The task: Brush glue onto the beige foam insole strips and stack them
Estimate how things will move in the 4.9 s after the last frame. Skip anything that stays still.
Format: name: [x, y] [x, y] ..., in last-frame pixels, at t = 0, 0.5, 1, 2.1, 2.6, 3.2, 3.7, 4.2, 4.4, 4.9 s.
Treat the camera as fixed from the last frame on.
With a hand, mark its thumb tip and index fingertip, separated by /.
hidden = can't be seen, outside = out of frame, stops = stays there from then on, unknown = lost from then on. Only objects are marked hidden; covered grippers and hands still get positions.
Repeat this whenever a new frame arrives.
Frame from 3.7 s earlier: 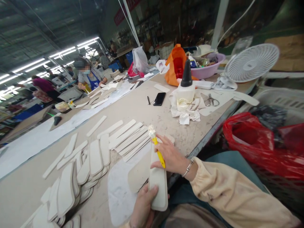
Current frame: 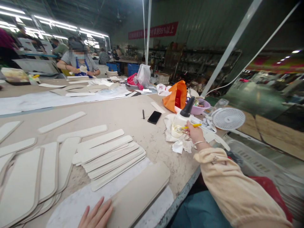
yellow glue brush: [191, 127] [192, 129] [197, 128] [145, 190] [176, 166] [145, 199] [158, 188] [180, 169] [182, 167] [179, 165]
right hand: [186, 121]/[184, 128] [186, 124]/[185, 130] [192, 122]/[188, 126] [140, 187]/[138, 198] [172, 162]/[168, 166] [145, 193]/[140, 199] [155, 184]/[152, 191] [177, 165]/[173, 172] [180, 163]/[178, 178] [177, 161]/[173, 171]

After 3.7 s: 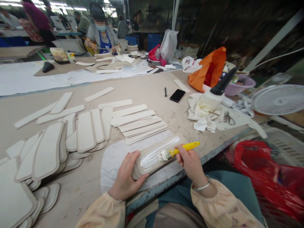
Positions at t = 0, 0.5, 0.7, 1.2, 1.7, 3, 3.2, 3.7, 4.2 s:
yellow glue brush: [180, 150] [202, 141] [205, 140] [202, 137] [208, 140] [225, 140] [223, 138] [221, 138] [225, 139]
cream foam strip: [130, 111] [130, 111] [130, 111] [130, 111] [130, 111] [130, 111] [130, 111] [131, 108] [131, 97]
left hand: [145, 173]/[139, 153] [144, 172]/[139, 153] [144, 172]/[139, 153] [144, 172]/[139, 153] [143, 171]/[139, 153] [126, 113]/[124, 110] [125, 114]/[123, 111] [124, 113]/[121, 110] [126, 109]/[121, 111]
right hand: [178, 146]/[174, 152] [200, 136]/[194, 143] [203, 136]/[198, 148] [201, 133]/[195, 141] [207, 135]/[201, 148] [227, 136]/[221, 135] [225, 135]/[218, 134] [223, 134]/[215, 134] [221, 133]/[215, 132]

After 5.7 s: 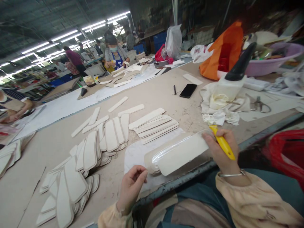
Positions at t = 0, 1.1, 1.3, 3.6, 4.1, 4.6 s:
yellow glue brush: hidden [203, 135] [204, 135] [205, 139] [210, 137] [230, 123]
wide beige insole base: [164, 154] [164, 154] [164, 154] [164, 154] [164, 154] [178, 147]
cream foam strip: hidden [172, 149] [172, 149] [170, 151] [172, 151] [183, 146]
left hand: [147, 172]/[147, 174] [145, 170]/[149, 163] [145, 171]/[151, 163] unknown

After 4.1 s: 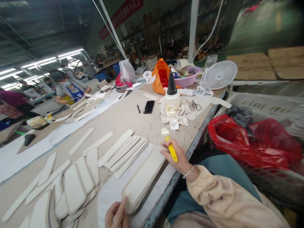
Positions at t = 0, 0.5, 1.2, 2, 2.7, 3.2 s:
yellow glue brush: [170, 146] [170, 134] [180, 123] [179, 127] [179, 129] [177, 129]
wide beige insole base: [144, 177] [149, 169] [180, 167] [177, 170] [175, 169] [174, 168]
cream foam strip: [145, 174] [148, 165] [174, 166] [173, 169] [172, 167] [171, 167]
right hand: [163, 151]/[167, 147] [159, 143]/[167, 134] [171, 131]/[176, 123] [171, 134]/[176, 129] stops

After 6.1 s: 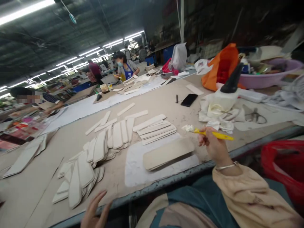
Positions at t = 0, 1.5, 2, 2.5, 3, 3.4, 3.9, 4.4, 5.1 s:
yellow glue brush: [209, 133] [184, 144] [189, 145] [165, 157] [192, 145] [207, 141] [170, 156] [191, 148] [222, 137]
left hand: [118, 196]/[113, 185] [154, 166]/[146, 149] [154, 167]/[146, 149] [155, 168]/[145, 149] [153, 166]/[146, 149] [153, 165]/[146, 149] [154, 166]/[146, 149] [153, 166]/[147, 151] [149, 165]/[145, 151]
right hand: [206, 129]/[201, 132] [180, 141]/[179, 147] [183, 141]/[181, 146] [162, 154]/[163, 160] [188, 143]/[186, 147] [200, 138]/[198, 142] [168, 153]/[167, 157] [186, 144]/[185, 148] [214, 131]/[210, 134]

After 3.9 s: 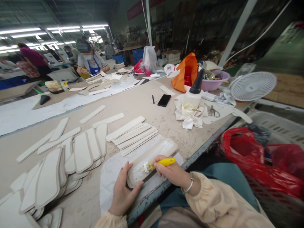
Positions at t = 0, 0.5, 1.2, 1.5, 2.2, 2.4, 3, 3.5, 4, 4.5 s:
yellow glue brush: [159, 164] [179, 149] [204, 134] [206, 133] [204, 131] [208, 131] [189, 137] [178, 143] [177, 144] [180, 142]
cream foam strip: [126, 128] [126, 128] [126, 128] [126, 128] [131, 124] [127, 122] [159, 150] [153, 157] stops
left hand: [140, 180]/[129, 162] [140, 180]/[130, 163] [135, 181]/[128, 165] [120, 155]/[119, 150] [120, 133]/[118, 131] [116, 127]/[115, 128] [140, 160]/[140, 166] [121, 168]/[124, 166] [128, 181]/[129, 175] [129, 182]/[133, 176]
right hand: [157, 161]/[157, 166] [174, 147]/[173, 151] [197, 130]/[193, 132] [199, 129]/[195, 131] [199, 127]/[195, 130] [202, 126]/[198, 126] [179, 141]/[185, 137] [168, 145]/[175, 143] [167, 146]/[174, 144] [171, 144]/[176, 142]

